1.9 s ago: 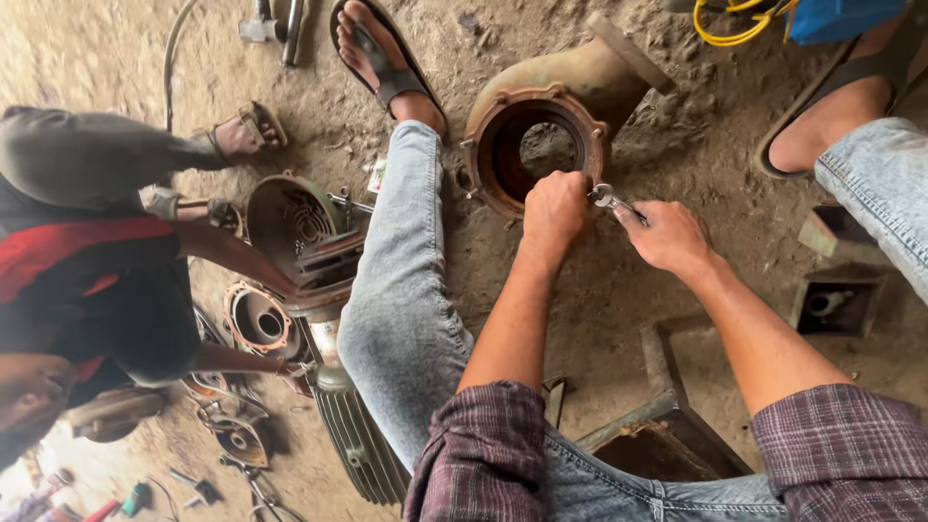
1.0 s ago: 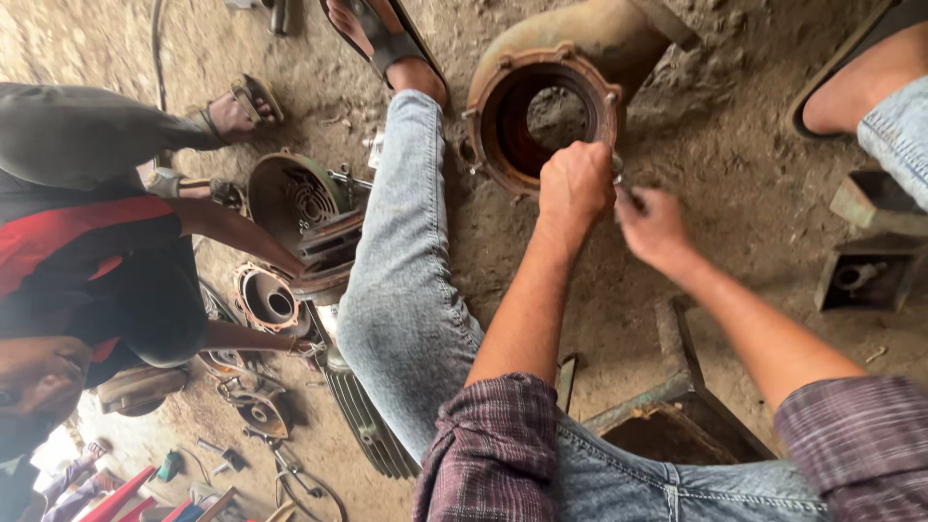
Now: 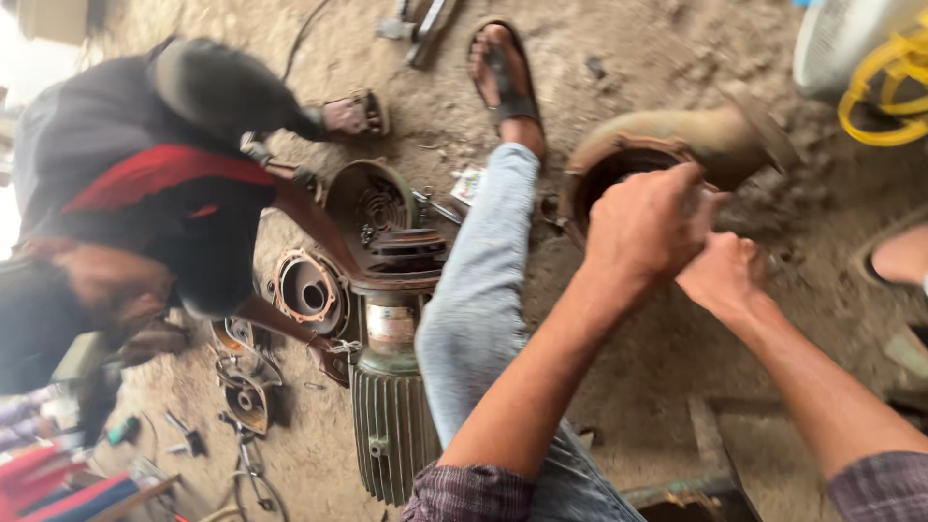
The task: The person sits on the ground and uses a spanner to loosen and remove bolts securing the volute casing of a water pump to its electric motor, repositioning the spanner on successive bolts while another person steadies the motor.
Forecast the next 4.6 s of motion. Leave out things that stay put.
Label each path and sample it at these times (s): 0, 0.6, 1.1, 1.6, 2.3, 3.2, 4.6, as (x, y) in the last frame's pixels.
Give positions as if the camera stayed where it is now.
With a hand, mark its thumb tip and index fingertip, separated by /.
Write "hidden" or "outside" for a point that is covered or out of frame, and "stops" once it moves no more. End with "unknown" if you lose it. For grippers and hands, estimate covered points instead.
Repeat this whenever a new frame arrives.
rusty pump volute casing: (660, 157) (660, 157) (660, 157) (660, 157) (660, 157) (660, 157) (661, 185)
left hand: (714, 202)/(685, 199) (747, 138)/(721, 135) (674, 117)/(652, 92) (706, 110)/(668, 85) (697, 117)/(665, 91) (488, 52)/(532, 47) (543, 117)/(561, 124)
right hand: (682, 255)/(696, 250) (703, 253)/(732, 255) (705, 258)/(733, 261) (751, 257)/(766, 254) (745, 270)/(751, 250) (710, 205)/(710, 207) (635, 280)/(649, 282)

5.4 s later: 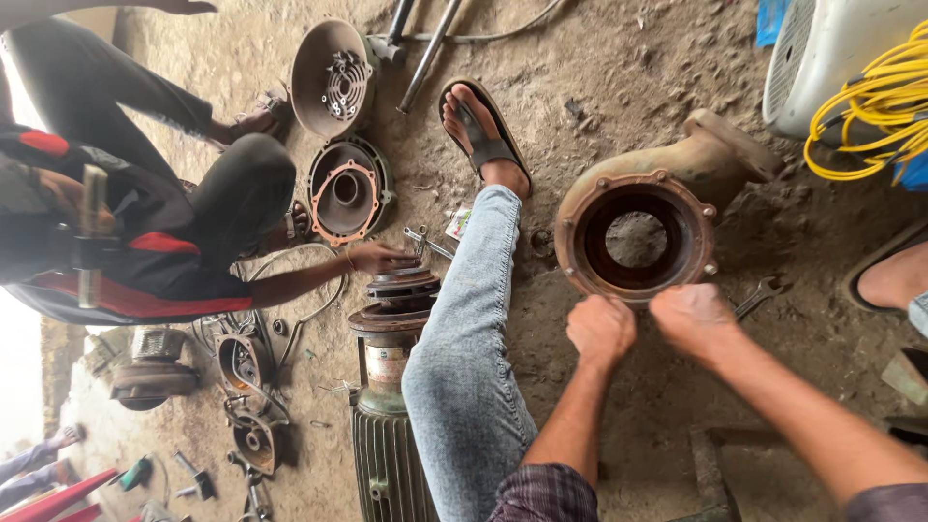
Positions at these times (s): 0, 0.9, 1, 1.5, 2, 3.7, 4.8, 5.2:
rusty pump volute casing: (650, 218) (658, 243) (618, 264) stops
silver open-ended spanner: (755, 300) (742, 295) (747, 266) (687, 313) hidden hidden hidden hidden
left hand: (615, 296)/(607, 316) (710, 331)/(695, 322) (712, 280)/(687, 284) (530, 159)/(571, 154) (538, 146)/(587, 144) unknown
right hand: (669, 315)/(672, 317) (741, 291)/(756, 280) (728, 274)/(730, 263) (670, 310)/(670, 309) (684, 320)/(675, 310) (684, 318)/(699, 309) (635, 309)/(648, 286) (638, 303)/(653, 278)

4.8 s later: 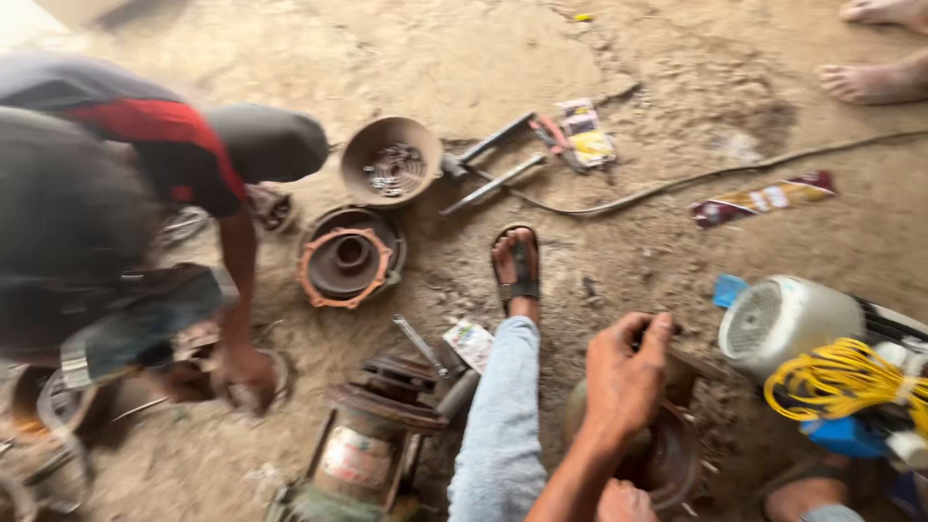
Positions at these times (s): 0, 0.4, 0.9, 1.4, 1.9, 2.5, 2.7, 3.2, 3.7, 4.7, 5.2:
left hand: (666, 318)/(667, 326) (668, 324)/(662, 336) (672, 336)/(667, 328) (680, 354)/(667, 344) (688, 364)/(664, 348) (682, 360)/(666, 342) (678, 356)/(665, 344) (680, 349)/(669, 338) (695, 373)/(664, 357) (680, 368)/(665, 369) (687, 374)/(669, 366)
right hand: (592, 477)/(601, 459) (585, 472)/(598, 453) (616, 507)/(633, 485) (619, 505)/(637, 473) outside outside/(624, 494) outside/(622, 505) (630, 520)/(637, 490) outside/(644, 484) outside/(629, 497) outside/(631, 503)

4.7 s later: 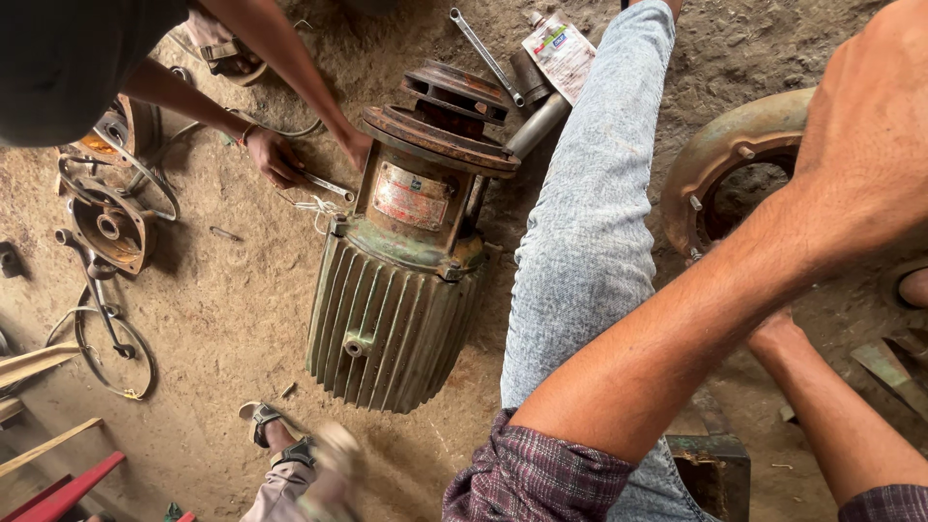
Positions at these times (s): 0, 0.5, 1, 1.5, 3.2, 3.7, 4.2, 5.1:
silver open-ended spanner: hidden hidden hidden hidden hidden (780, 256) (740, 254) (719, 270)
dark steel spanner: hidden hidden hidden hidden hidden (666, 256) (656, 272) (638, 268)
left hand: outside outside outside (719, 179)/(685, 205) (698, 219)/(681, 245) (684, 237)/(680, 246) (678, 246)/(674, 256) (668, 245)/(671, 250)
right hand: (701, 295)/(725, 250) (700, 301)/(725, 256) (691, 272)/(716, 253) (700, 267)/(717, 256) unknown

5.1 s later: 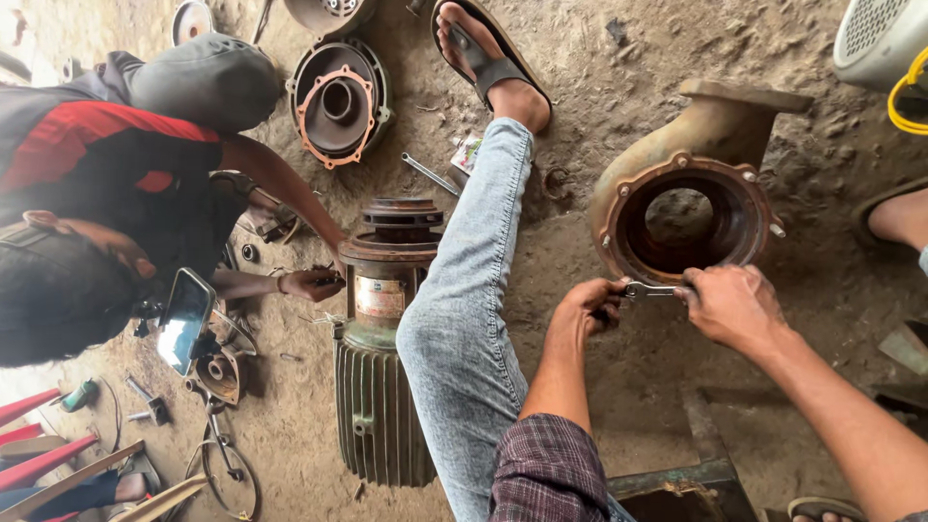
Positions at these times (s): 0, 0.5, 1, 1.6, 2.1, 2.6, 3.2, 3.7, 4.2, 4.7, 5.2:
silver open-ended spanner: (661, 290) (636, 332) (668, 286) (659, 283) (640, 329) (665, 291) (649, 283) (650, 313) (663, 286) (657, 291) (635, 321)
dark steel spanner: (608, 306) (607, 308) (622, 312) (623, 319) (616, 315) (620, 314) (619, 318) (614, 317) (620, 318) (616, 321) (606, 319)
left hand: (629, 278)/(631, 283) (628, 278)/(623, 288) (630, 281)/(621, 299) (628, 288)/(625, 302) (626, 281)/(621, 296) (628, 283)/(624, 298) (623, 288)/(625, 300) (624, 281)/(621, 295) (626, 286)/(622, 302) (621, 288)/(624, 303) (617, 285)/(611, 300)
right hand: (678, 291)/(689, 285) (632, 342)/(639, 362) (700, 292)/(695, 283) (684, 277)/(678, 274) (639, 343)/(635, 360) (681, 292)/(712, 298) (659, 289)/(695, 278) (658, 318)/(670, 330) (669, 296)/(707, 293) (662, 298)/(694, 296) (639, 322)/(643, 345)

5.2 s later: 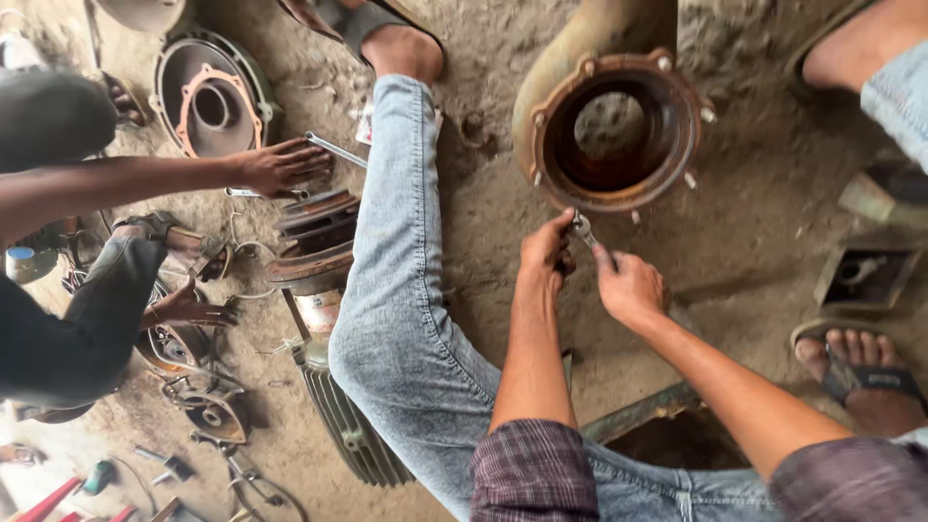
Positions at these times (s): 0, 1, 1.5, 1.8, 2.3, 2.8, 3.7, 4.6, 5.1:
silver open-ended spanner: (594, 245) (612, 207) (613, 218) (603, 240) (613, 209) (634, 202) (628, 200) (600, 196) (614, 203)
dark steel spanner: (567, 249) (579, 253) (576, 249) (572, 249) (583, 243) (587, 238) (588, 234) (585, 244) (583, 245)
left hand: (569, 211)/(567, 229) (578, 211)/(579, 230) (575, 212)/(577, 231) (574, 207)/(575, 225) (585, 207)/(584, 224) (586, 194)/(584, 214) (590, 198)/(587, 215) (584, 211)/(583, 224) (583, 206)/(584, 225)
right hand: (598, 245)/(609, 266) (615, 216)/(654, 202) (619, 228)/(646, 227) (599, 240)/(616, 269) (622, 214)/(637, 197) (641, 219)/(652, 213) (632, 206)/(672, 197) (607, 204)/(634, 174) (624, 209)/(657, 188)

